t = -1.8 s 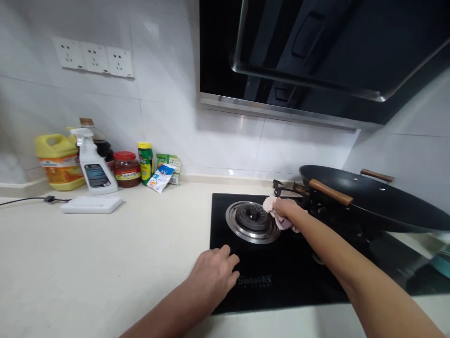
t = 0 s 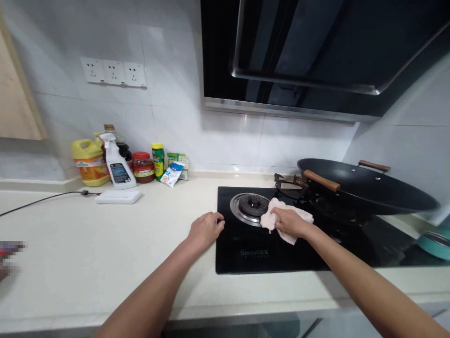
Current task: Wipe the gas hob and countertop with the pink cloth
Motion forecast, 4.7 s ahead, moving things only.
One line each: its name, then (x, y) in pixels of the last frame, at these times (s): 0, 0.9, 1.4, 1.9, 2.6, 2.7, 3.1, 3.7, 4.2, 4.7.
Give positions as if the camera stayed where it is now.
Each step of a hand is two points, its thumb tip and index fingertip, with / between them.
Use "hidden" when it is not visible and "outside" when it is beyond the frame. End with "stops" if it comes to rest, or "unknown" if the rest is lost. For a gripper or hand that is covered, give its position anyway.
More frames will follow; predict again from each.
pink cloth: (284, 220) (279, 225) (238, 226) (227, 205) (226, 197) (231, 195) (263, 195) (285, 223) (283, 241) (278, 241)
left hand: (221, 222)/(223, 221) (226, 228)/(227, 226) (227, 230)/(228, 232) stops
right hand: (278, 222)/(272, 217) (269, 225)/(268, 220) (229, 206)/(232, 203) (226, 188)/(231, 186) (232, 206)/(226, 196) (234, 203)/(230, 192) (253, 196)/(255, 193) (268, 212)/(271, 208) (263, 216)/(268, 221) (256, 222)/(263, 227)

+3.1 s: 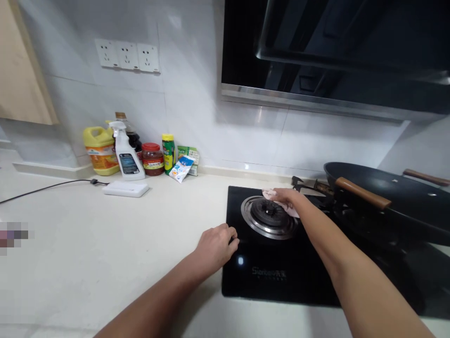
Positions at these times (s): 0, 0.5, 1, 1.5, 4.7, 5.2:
pink cloth: (280, 200) (307, 238) (305, 261) (300, 262) (277, 253) (276, 254)
right hand: (269, 201)/(271, 196) (286, 221)/(290, 217) (281, 227)/(287, 233) (274, 235)/(281, 241) (260, 232)/(264, 236) (259, 229)/(263, 235)

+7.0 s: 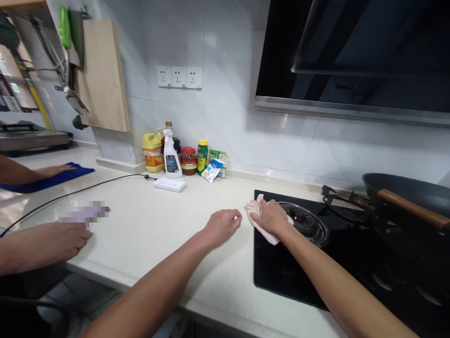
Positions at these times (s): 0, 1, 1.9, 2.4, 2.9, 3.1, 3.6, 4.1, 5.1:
pink cloth: (263, 220) (258, 233) (332, 263) (331, 229) (299, 202) (288, 193) (246, 188) (234, 207) hidden
left hand: (237, 219)/(242, 222) (233, 215)/(237, 217) (235, 219)/(239, 222) (238, 222)/(241, 228) (242, 229)/(242, 235) (242, 233)/(241, 240) (236, 221)/(234, 231) (219, 195)/(223, 197) (208, 186)/(211, 187)
right hand: (253, 213)/(262, 205) (250, 234)/(252, 214) (324, 246)/(324, 244) (323, 215)/(327, 217) unknown

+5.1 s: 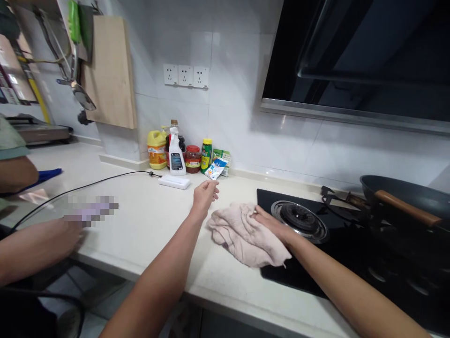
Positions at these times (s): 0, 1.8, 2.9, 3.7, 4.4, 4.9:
pink cloth: hidden (209, 209) (240, 228) (257, 198) (302, 267) (309, 279)
left hand: (216, 184)/(219, 185) (249, 214)/(251, 218) (237, 198)/(243, 202) (237, 200)/(241, 203) (242, 214)/(246, 217) (254, 257)/(255, 255)

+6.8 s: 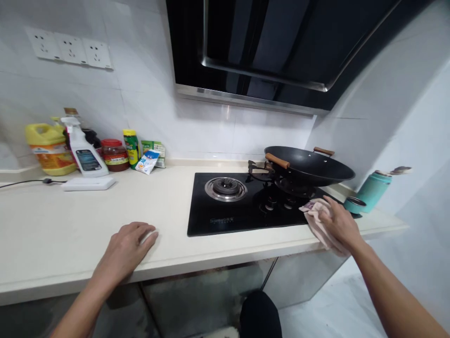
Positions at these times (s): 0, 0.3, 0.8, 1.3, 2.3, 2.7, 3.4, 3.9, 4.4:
pink cloth: (321, 223) (313, 215) (228, 236) (216, 251) (311, 235) (214, 250) (239, 219) (244, 221) (209, 237)
left hand: (156, 234)/(155, 233) (156, 234)/(155, 232) (156, 235)/(155, 233) (155, 233)/(154, 232) (157, 235)/(157, 233) (156, 235)/(156, 234) (150, 231)/(153, 234) (159, 232)/(162, 229) (200, 238)/(201, 216)
right hand: (322, 211)/(323, 198) (312, 210)/(312, 206) (229, 238)/(229, 230) (220, 250)/(222, 245) (306, 229)/(306, 226) (213, 250)/(218, 244) (237, 200)/(234, 203) (248, 206)/(246, 200) (198, 220)/(194, 212)

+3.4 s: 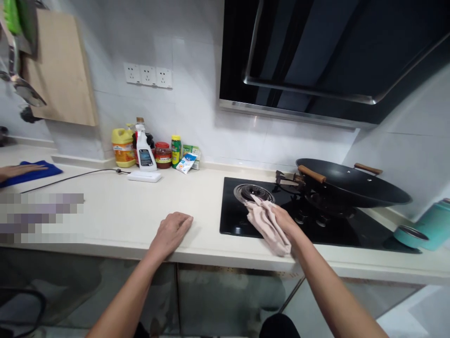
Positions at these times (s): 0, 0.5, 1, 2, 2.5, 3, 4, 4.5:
pink cloth: (268, 224) (272, 228) (239, 235) (261, 237) (189, 232) (227, 255) (150, 245) (140, 213)
left hand: (191, 219)/(192, 222) (199, 221)/(200, 220) (232, 233)/(234, 214) (281, 244)/(274, 220) (205, 234)/(200, 216) (242, 276)/(242, 248) (156, 246)/(158, 227) (158, 202)/(148, 197)
right hand: (268, 205)/(263, 208) (277, 213)/(275, 208) (231, 217)/(226, 210) (294, 230)/(286, 228) (292, 231)/(287, 229) (299, 230)/(293, 229) (292, 235)/(290, 233) (266, 221)/(266, 220)

